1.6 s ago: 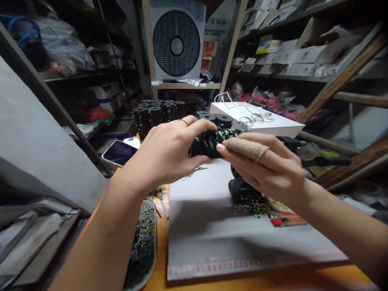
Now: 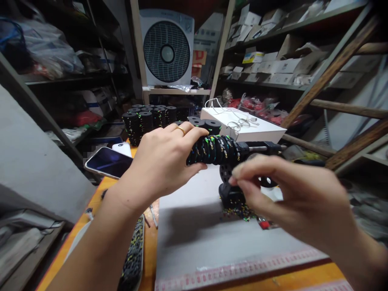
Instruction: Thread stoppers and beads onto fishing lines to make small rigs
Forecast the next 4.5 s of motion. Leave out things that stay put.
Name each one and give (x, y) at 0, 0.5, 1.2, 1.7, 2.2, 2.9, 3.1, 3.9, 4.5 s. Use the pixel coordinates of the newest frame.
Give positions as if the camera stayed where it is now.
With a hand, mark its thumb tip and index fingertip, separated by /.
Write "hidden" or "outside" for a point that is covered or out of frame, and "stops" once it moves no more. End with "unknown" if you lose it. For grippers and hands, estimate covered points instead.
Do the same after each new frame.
left hand: (202, 161)/(204, 135) (202, 161)/(205, 135) (202, 161)/(204, 136) (201, 160)/(204, 136) (202, 161)/(206, 134) (206, 161)/(210, 136) (206, 160)/(210, 137) (208, 160)/(212, 139) (208, 160)/(209, 133)
right hand: (238, 185)/(238, 186) (221, 143)/(218, 146) (221, 147)/(216, 150) (220, 153)/(211, 157) (237, 166)/(227, 155) (230, 216)/(223, 219) (228, 218)/(220, 222) (237, 148)/(231, 150) (231, 154)/(224, 156)

